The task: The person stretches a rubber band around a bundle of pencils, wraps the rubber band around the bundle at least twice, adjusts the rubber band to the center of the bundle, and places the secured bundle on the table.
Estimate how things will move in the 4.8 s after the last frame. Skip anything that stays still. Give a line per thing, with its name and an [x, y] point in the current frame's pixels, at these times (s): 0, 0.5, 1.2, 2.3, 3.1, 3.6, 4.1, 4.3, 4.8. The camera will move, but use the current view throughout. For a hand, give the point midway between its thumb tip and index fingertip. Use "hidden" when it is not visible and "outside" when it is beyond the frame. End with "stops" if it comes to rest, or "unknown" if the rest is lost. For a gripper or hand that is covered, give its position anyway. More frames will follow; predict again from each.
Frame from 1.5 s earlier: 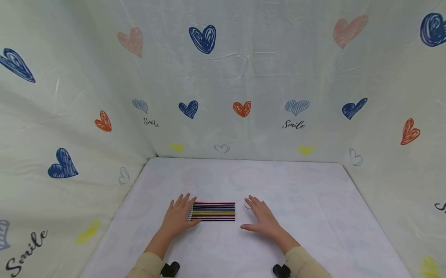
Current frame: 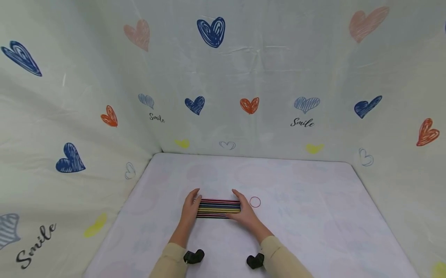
bundle of colored pencils: [217, 208] [217, 209] [216, 209] [217, 210] [218, 213] [218, 214] [218, 217] [219, 220] [228, 220]
right hand: [227, 204] [225, 205] [225, 204] [224, 210] [225, 217] [226, 219] [229, 224] [231, 225] [239, 228]

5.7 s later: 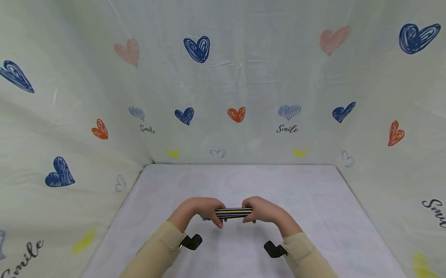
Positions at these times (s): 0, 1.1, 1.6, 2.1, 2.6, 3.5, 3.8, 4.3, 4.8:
bundle of colored pencils: [228, 213] [231, 207] [234, 212] [236, 211] [236, 211] [236, 214] [226, 215] [217, 218] [214, 220]
left hand: [221, 227] [220, 216] [225, 222] [228, 222] [228, 222] [226, 224] [218, 226] [207, 229] [206, 232]
right hand: [241, 222] [242, 209] [242, 205] [242, 203] [245, 202] [243, 207] [248, 208] [251, 208] [245, 211]

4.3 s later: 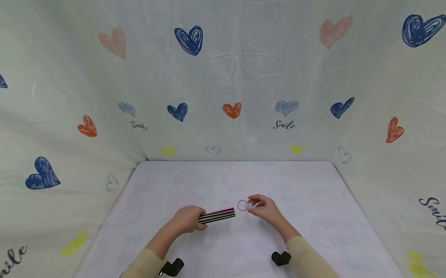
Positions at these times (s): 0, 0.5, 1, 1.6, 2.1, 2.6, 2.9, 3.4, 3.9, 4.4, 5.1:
bundle of colored pencils: [212, 217] [209, 219] [210, 220] [212, 221] [212, 220] [213, 218] [217, 217] [222, 215] [222, 211] [220, 206] [224, 209]
red rubber band: [242, 205] [243, 206] [251, 206] [252, 207] [251, 210] [251, 213] [246, 210] [244, 214] stops
left hand: [202, 229] [201, 232] [202, 233] [203, 234] [203, 233] [205, 231] [209, 229] [212, 227] [213, 223] [212, 218] [218, 222]
right hand: [247, 206] [240, 209] [244, 209] [247, 207] [246, 207] [241, 213] [235, 214] [234, 217] [234, 219] [235, 228] [233, 226]

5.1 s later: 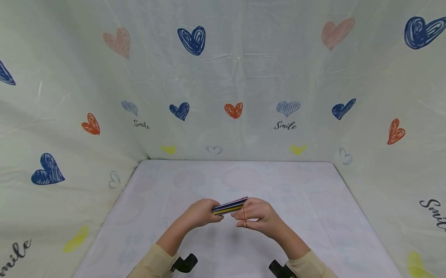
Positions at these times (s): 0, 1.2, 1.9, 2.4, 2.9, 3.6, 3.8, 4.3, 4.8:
bundle of colored pencils: [224, 208] [231, 197] [234, 201] [238, 205] [236, 200] [228, 210] [229, 216] [229, 223] [225, 213]
red rubber band: [245, 214] [248, 197] [251, 194] [248, 200] [255, 196] [253, 203] [251, 212] [249, 225] [247, 210]
left hand: [219, 220] [231, 209] [235, 213] [236, 217] [235, 211] [221, 220] [219, 223] [213, 224] [215, 221]
right hand: [233, 224] [244, 196] [248, 192] [238, 203] [252, 197] [253, 204] [251, 209] [248, 226] [249, 216]

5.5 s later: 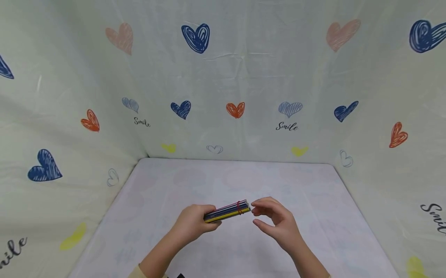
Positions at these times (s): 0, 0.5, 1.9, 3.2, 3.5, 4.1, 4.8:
bundle of colored pencils: [221, 213] [223, 218] [239, 208] [236, 195] [236, 196] [238, 197] [240, 201]
red rubber band: [240, 208] [244, 217] [253, 208] [252, 195] [252, 197] [254, 197] [252, 202]
left hand: [215, 226] [215, 228] [228, 215] [219, 200] [218, 199] [220, 200] [225, 203]
right hand: [252, 215] [247, 222] [246, 210] [252, 198] [251, 199] [252, 200] [250, 204]

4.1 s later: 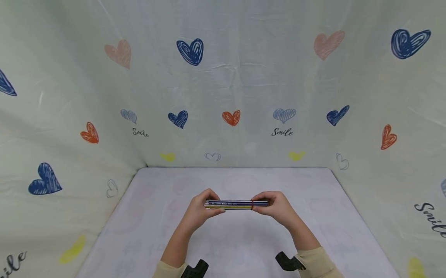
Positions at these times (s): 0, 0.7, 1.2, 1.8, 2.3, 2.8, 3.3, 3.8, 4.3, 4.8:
bundle of colored pencils: [236, 205] [239, 209] [238, 210] [243, 212] [242, 212] [245, 212] [244, 219] [244, 219] [246, 219] [249, 222]
red rubber band: [252, 205] [251, 210] [249, 211] [247, 211] [249, 212] [246, 213] [246, 219] stops
left hand: [219, 208] [224, 212] [224, 214] [228, 216] [229, 217] [231, 217] [230, 222] [230, 221] [232, 221] [236, 224]
right hand: [251, 208] [249, 212] [247, 215] [242, 215] [248, 217] [241, 218] [242, 224] [243, 224] [239, 223] [237, 229]

